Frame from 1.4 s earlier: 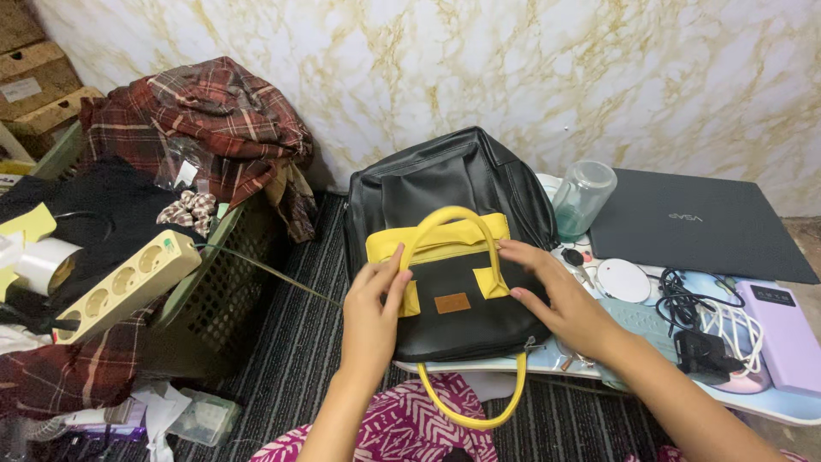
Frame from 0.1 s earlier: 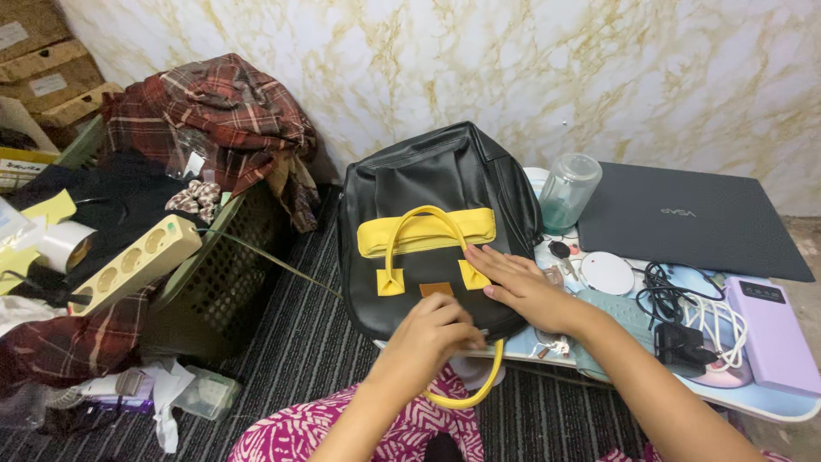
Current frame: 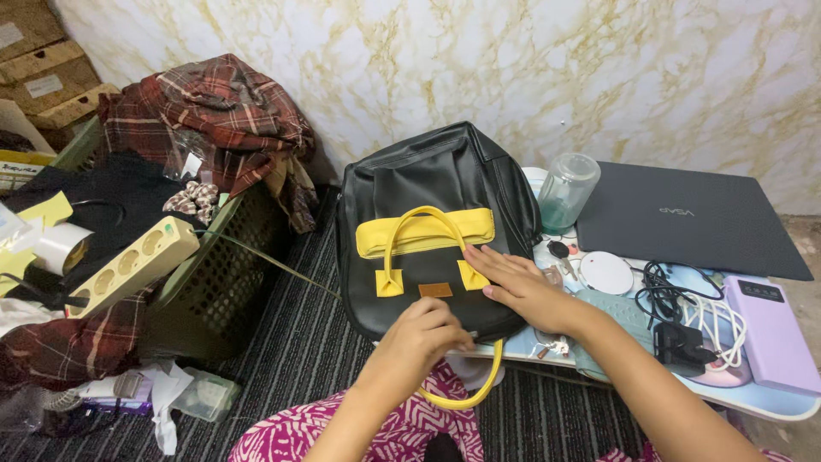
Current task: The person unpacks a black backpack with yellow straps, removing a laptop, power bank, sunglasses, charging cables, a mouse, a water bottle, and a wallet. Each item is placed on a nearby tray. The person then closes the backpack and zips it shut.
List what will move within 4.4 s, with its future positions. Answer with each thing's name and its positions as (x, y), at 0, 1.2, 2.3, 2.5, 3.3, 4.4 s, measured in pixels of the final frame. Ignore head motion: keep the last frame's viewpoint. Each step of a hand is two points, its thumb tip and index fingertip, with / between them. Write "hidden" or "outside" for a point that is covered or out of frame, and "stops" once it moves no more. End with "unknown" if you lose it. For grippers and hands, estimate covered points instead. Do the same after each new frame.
black backpack with yellow straps: (432, 234) (421, 234) (420, 234) (418, 232) (416, 230) (415, 225)
left hand: (458, 355)/(465, 345) (414, 352)/(416, 340) (377, 345)/(369, 343) (368, 344)/(361, 344) (343, 327)/(341, 328) (322, 278)/(327, 277)
right hand: (484, 291)/(465, 254) (462, 300)/(463, 255) (409, 313)/(396, 278) (411, 312)/(399, 280) (374, 314)/(369, 263) (374, 313)/(369, 273)

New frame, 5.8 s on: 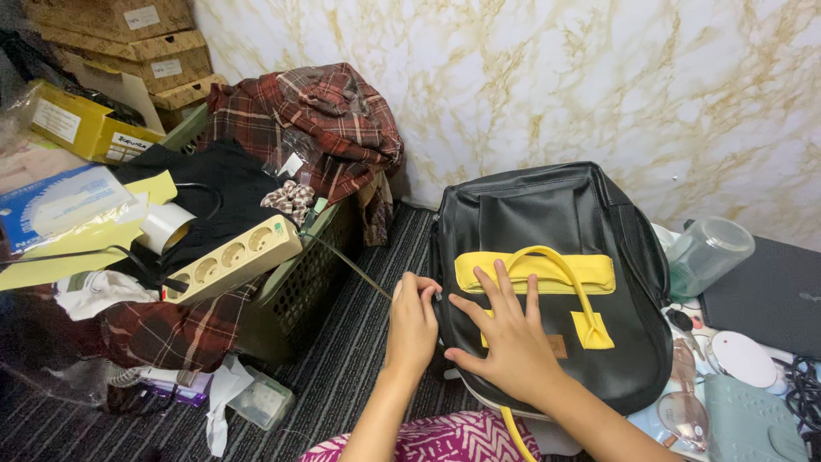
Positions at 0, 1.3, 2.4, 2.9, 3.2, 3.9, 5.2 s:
left hand: (427, 288)/(427, 287) (432, 263)/(430, 263) (430, 245)/(426, 248) (431, 246)/(427, 247) (429, 244)/(428, 244) (425, 232)/(422, 234) (429, 214)/(425, 217)
right hand: (448, 356)/(452, 297) (452, 312)/(468, 257) (446, 301)/(454, 254) (446, 276)/(456, 257) (442, 268)/(455, 230) (442, 278)/(458, 228) (442, 257)/(467, 210)

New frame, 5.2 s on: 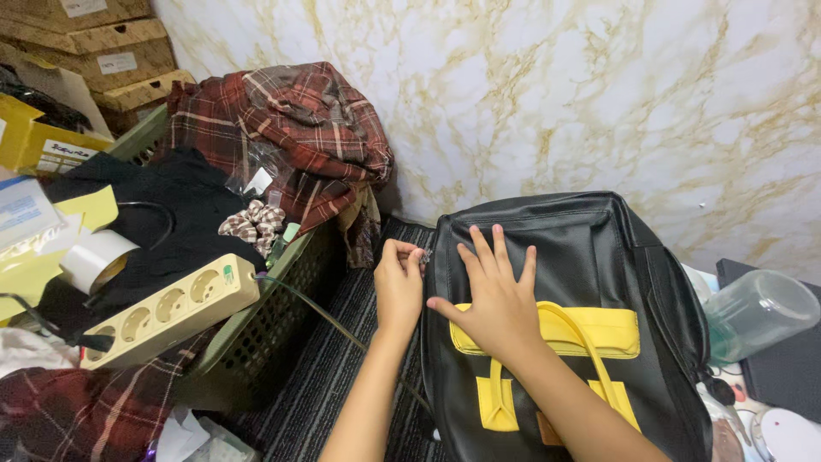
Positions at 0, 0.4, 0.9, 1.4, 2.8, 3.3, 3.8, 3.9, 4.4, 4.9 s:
black backpack with yellow straps: (557, 329) (557, 331) (555, 340) (562, 354) (553, 338) (569, 354) (581, 360) stops
left hand: (418, 249)/(414, 252) (493, 334)/(481, 316) (511, 363)/(503, 339) outside/(573, 440) (456, 329)/(461, 292) (569, 356)/(556, 303) outside outside outside outside
right hand: (432, 306)/(464, 248) (505, 268)/(505, 248) (584, 360)/(588, 325) outside (678, 404)/(651, 340) (743, 426)/(742, 371) outside outside outside outside

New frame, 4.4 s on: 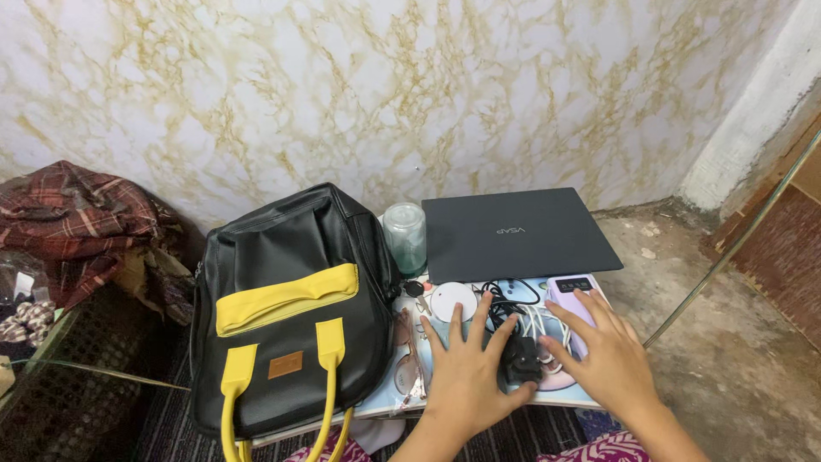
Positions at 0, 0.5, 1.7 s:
left hand: (530, 395)/(510, 319) (532, 390)/(514, 319) (501, 344)/(431, 222)
right hand: (544, 345)/(549, 306) (541, 336)/(546, 302) (546, 336)/(574, 195)

